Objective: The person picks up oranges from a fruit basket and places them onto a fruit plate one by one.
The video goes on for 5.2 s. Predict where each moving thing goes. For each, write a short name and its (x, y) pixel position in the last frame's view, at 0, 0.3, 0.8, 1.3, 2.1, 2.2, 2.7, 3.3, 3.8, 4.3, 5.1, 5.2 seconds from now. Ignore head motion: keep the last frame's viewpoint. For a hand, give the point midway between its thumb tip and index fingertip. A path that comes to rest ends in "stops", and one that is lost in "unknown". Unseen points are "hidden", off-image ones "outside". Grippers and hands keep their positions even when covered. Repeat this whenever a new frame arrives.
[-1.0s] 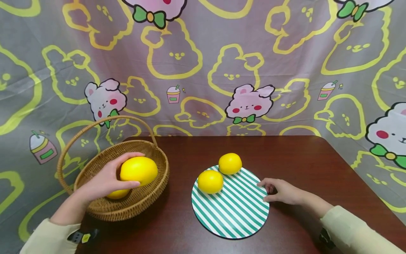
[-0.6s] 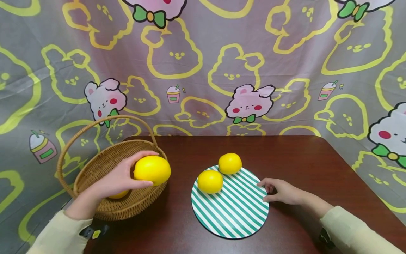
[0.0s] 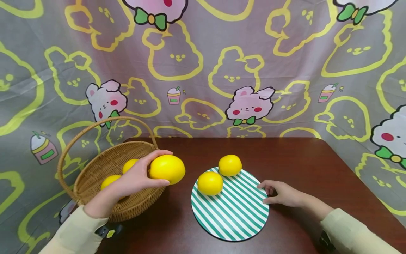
yellow-orange citrus fruit: (167, 169) (179, 169) (195, 171) (209, 176) (231, 177) (233, 176) (239, 179) (242, 182) (241, 182) (237, 181) stops
left hand: (170, 168) (182, 169) (199, 171) (212, 175) (235, 176) (237, 175) (244, 181) (247, 184) (246, 185) (240, 182) stops

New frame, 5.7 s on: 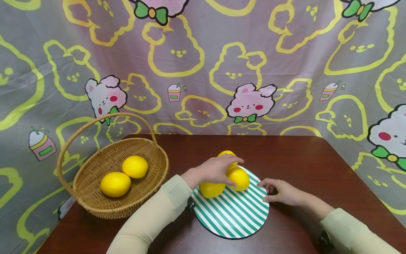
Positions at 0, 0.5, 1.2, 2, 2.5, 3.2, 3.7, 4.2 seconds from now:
yellow-orange citrus fruit: (115, 184) (115, 184) (115, 184) (115, 184) (115, 184) (118, 184) (118, 184) (125, 191)
left hand: (240, 175) (234, 160) (199, 159) (150, 165) (133, 167) (125, 177) (123, 181) (127, 190)

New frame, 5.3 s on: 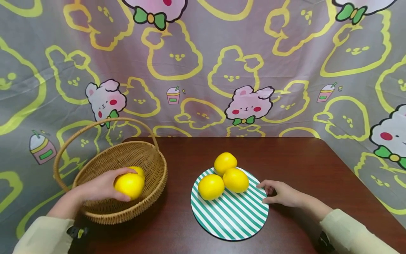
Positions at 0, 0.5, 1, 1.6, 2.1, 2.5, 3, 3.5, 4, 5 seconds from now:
yellow-orange citrus fruit: (129, 186) (134, 175) (150, 172) (174, 177) (191, 189) (200, 198) (211, 207) (215, 211) stops
left hand: (133, 186) (138, 175) (154, 172) (178, 179) (196, 191) (204, 200) (215, 208) (219, 212) stops

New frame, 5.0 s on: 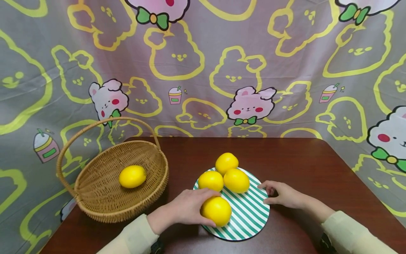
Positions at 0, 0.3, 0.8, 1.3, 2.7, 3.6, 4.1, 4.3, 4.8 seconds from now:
left hand: (219, 210) (217, 209) (208, 206) (185, 196) (143, 166) (138, 169) (138, 172) stops

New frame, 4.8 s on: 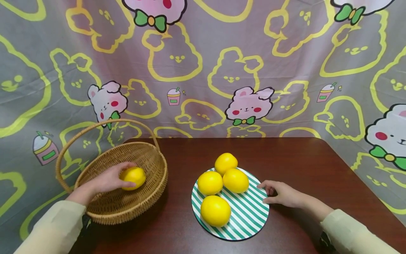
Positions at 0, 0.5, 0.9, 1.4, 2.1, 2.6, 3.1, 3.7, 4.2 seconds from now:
yellow-orange citrus fruit: (133, 179) (134, 183) (134, 187) (132, 189) (131, 183) (129, 180) (129, 175) (132, 173) (140, 172)
left hand: (135, 175) (137, 179) (138, 184) (137, 187) (136, 181) (133, 177) (133, 172) (135, 170) (143, 169)

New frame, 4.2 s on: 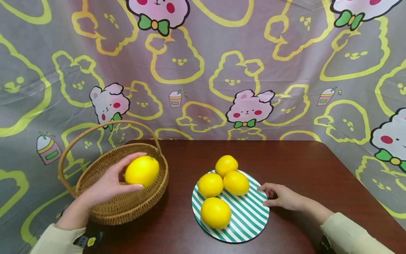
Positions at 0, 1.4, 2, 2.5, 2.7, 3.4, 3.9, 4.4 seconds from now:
yellow-orange citrus fruit: (141, 172) (201, 179) (226, 187) (236, 193) (239, 194) (246, 211) stops
left hand: (144, 169) (205, 180) (229, 187) (241, 193) (243, 194) (251, 210) (250, 210) (248, 206)

